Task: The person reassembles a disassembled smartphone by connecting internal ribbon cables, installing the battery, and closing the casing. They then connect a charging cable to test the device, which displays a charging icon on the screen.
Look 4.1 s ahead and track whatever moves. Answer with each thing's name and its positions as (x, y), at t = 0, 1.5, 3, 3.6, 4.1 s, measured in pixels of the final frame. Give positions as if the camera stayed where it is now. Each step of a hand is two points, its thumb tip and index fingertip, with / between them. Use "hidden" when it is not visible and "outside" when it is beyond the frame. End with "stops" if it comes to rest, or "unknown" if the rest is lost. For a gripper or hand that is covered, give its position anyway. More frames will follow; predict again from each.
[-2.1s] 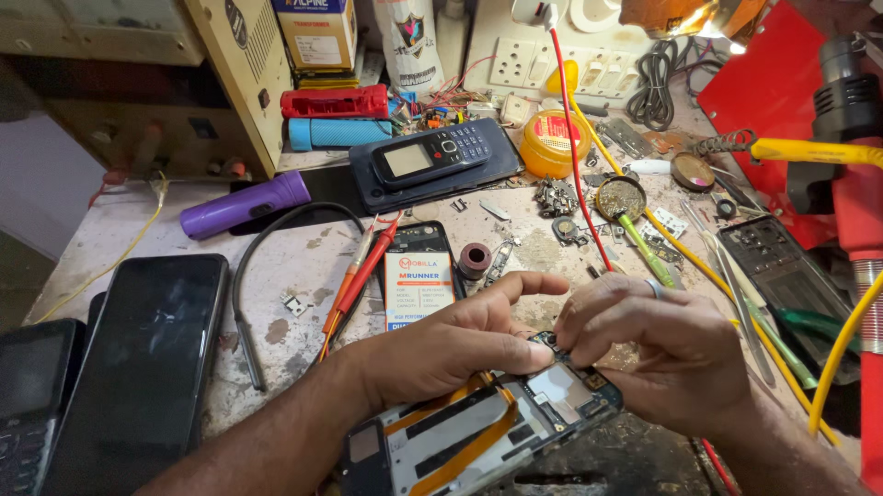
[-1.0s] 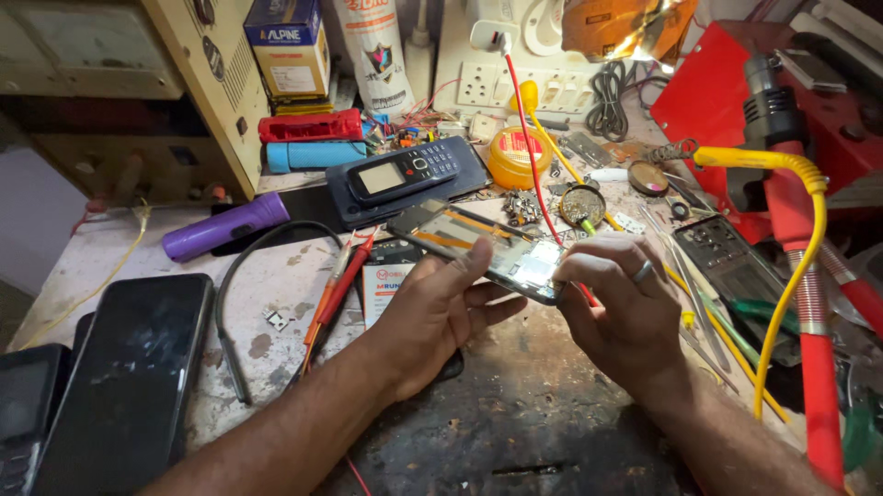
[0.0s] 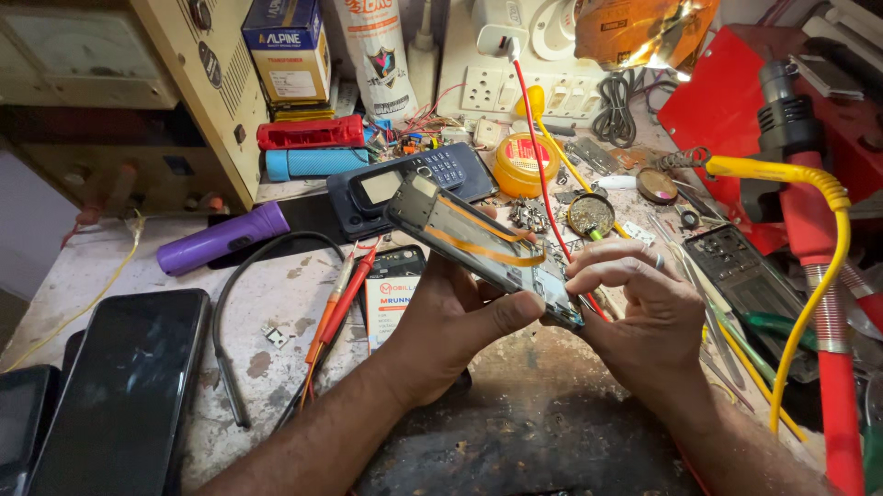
opened smartphone with orange ribbon cables: (483, 251) (489, 260) (494, 271) stops
left hand: (531, 306)/(497, 229) (547, 333)/(499, 218) (560, 332)/(520, 218) (562, 332)/(515, 214) (556, 328)/(514, 213)
right hand: (550, 305)/(570, 283) (565, 304)/(591, 280) (585, 277)/(564, 226) stops

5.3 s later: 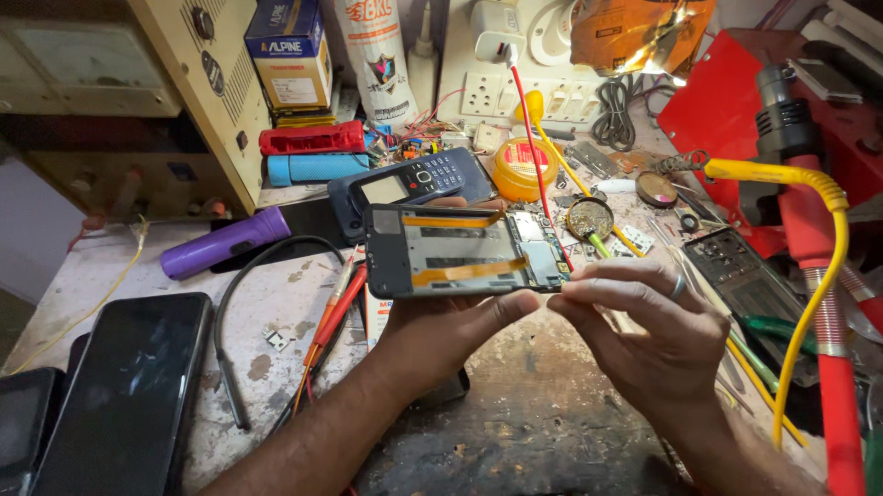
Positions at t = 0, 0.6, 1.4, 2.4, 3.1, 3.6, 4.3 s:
opened smartphone with orange ribbon cables: (466, 251) (469, 264) (466, 266) (466, 258) (471, 267) stops
left hand: (530, 303)/(517, 256) (545, 315)/(495, 208) (541, 314)/(477, 208) (548, 315)/(531, 269) (549, 311)/(474, 211) (553, 316)/(491, 214) (548, 316)/(482, 213)

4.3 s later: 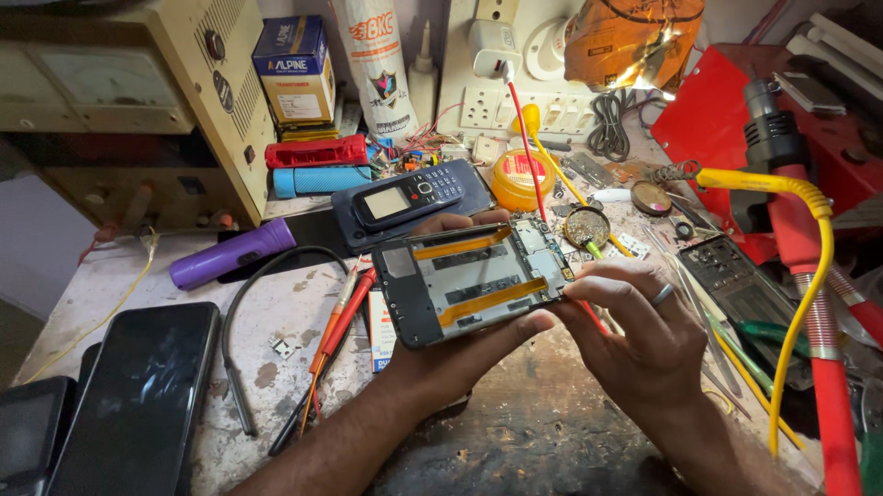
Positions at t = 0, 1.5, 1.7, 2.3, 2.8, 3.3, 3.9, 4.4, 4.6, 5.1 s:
opened smartphone with orange ribbon cables: (472, 282) (542, 286) (538, 311) (518, 308) (512, 298) (530, 305) (536, 313) (535, 318) stops
left hand: (543, 326)/(477, 227) (523, 323)/(536, 258) (545, 335)/(544, 297) (533, 320)/(527, 282) (529, 309)/(520, 268) (533, 329)/(538, 284) (508, 282)/(540, 261) (505, 283)/(543, 279) stops
right hand: (555, 301)/(579, 285) (597, 256)/(601, 235) (593, 260)/(582, 232) (554, 294)/(551, 278) (586, 295)/(573, 298) (553, 298)/(566, 279) (560, 293)/(557, 267) (550, 294)/(552, 271) (549, 297)/(549, 273) (549, 294)/(545, 274)

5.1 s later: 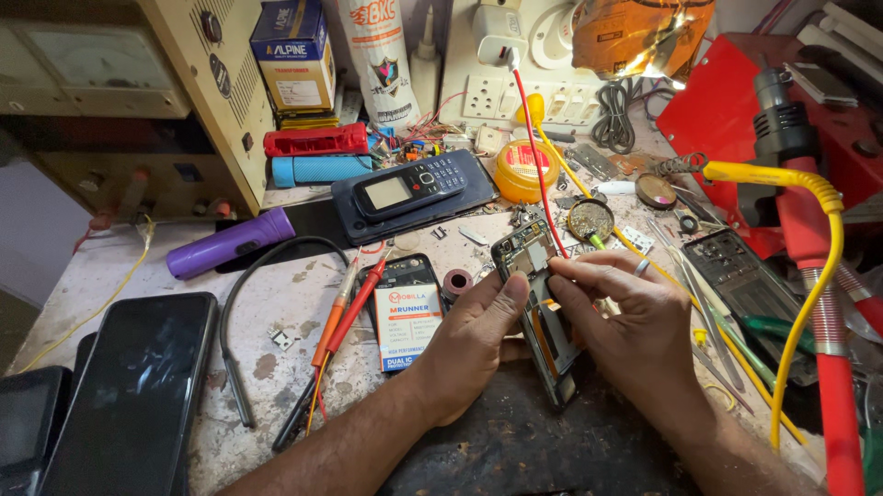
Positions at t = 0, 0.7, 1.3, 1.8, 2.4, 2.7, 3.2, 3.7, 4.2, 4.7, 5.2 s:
left hand: (517, 276)/(552, 274) (513, 274)/(553, 278) (505, 272)/(548, 276) (505, 271)/(548, 281) (504, 270)/(548, 280) (500, 270)/(539, 286) (495, 259)/(534, 274) (496, 260)/(549, 281) (498, 273)/(548, 278) (494, 270)/(554, 282) (502, 281)/(559, 293)
right hand: (558, 284)/(553, 264) (553, 290)/(552, 264) (554, 293)/(550, 262) (560, 287)/(552, 265) (565, 294)/(547, 271) (587, 296)/(550, 273) (582, 286)/(552, 266) (533, 316)/(537, 280) (557, 311)/(565, 289) (538, 328)/(540, 300) (538, 321)/(537, 292)

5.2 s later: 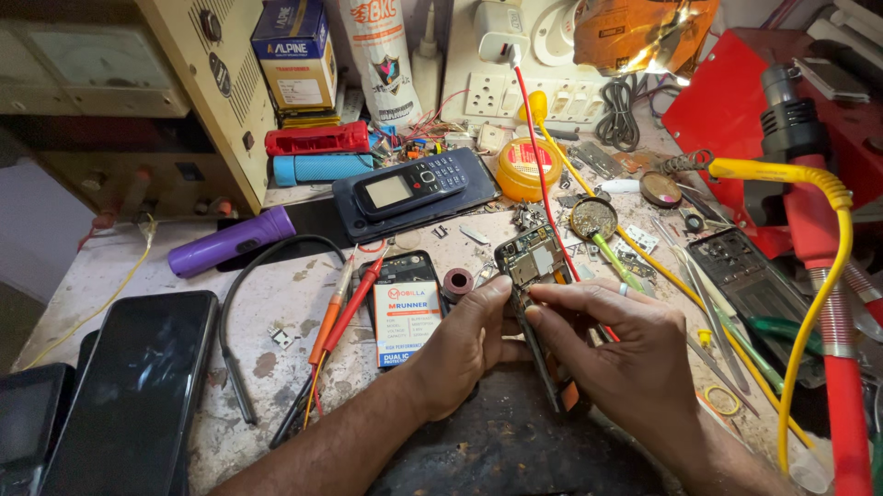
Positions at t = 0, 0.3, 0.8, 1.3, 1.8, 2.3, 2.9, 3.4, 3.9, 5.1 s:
opened smartphone with orange ribbon cables: (544, 317) (545, 318) (547, 316) (545, 315) (546, 315) (547, 315) (546, 319) (545, 317) (547, 320) (558, 356)
left hand: (501, 279)/(558, 291) (507, 283)/(557, 290) (531, 324)/(560, 287) (531, 322)/(561, 285) (531, 322)/(560, 290) (534, 324)/(557, 300) (533, 325)/(551, 299) (533, 320)/(551, 310) (531, 322)/(546, 309) (542, 349)/(550, 273)
right hand: (536, 319)/(536, 290) (538, 315)/(534, 288) (538, 310)/(532, 284) (535, 310)/(530, 284) (536, 310)/(531, 285) (540, 309)/(533, 286) (543, 314)/(533, 291) (545, 308)/(533, 286) (546, 324)/(533, 290) (607, 272)/(607, 223)

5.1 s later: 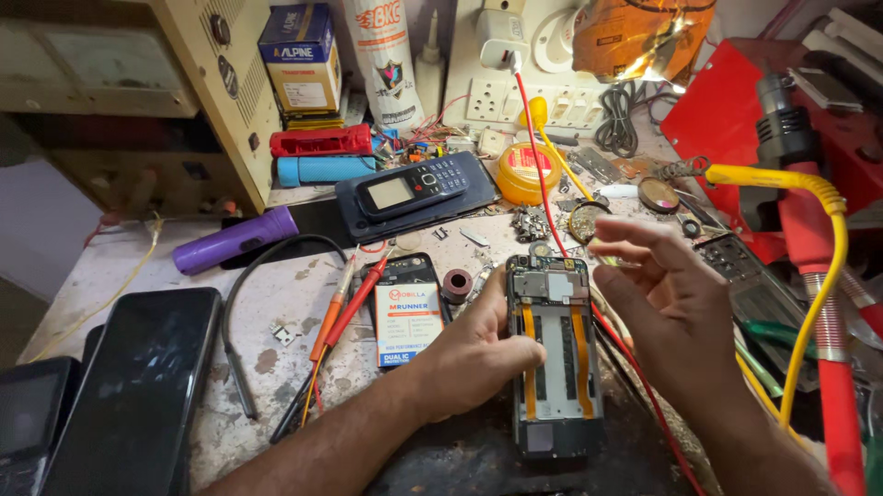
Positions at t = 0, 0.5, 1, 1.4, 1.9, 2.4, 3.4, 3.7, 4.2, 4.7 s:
opened smartphone with orange ribbon cables: (553, 355) (539, 350) (529, 343) (530, 339) (551, 303) (540, 306) (536, 361) (533, 376) stops
left hand: (537, 348)/(545, 274) (520, 293)/(549, 274) (515, 286)/(536, 285) (520, 292)/(535, 285) (529, 307)/(547, 277) (512, 281)/(530, 292) (529, 292)/(557, 305) (538, 307)/(540, 335) (536, 301)/(541, 332) (533, 298)/(546, 314)
right hand: (600, 273)/(601, 224) (572, 286)/(553, 248) (569, 306)/(549, 243) (565, 305)/(550, 245) (596, 271)/(592, 217) (585, 281)/(581, 218) (562, 285)/(553, 252) (564, 301)/(553, 282) (562, 295)/(558, 279) (564, 297)/(559, 274)

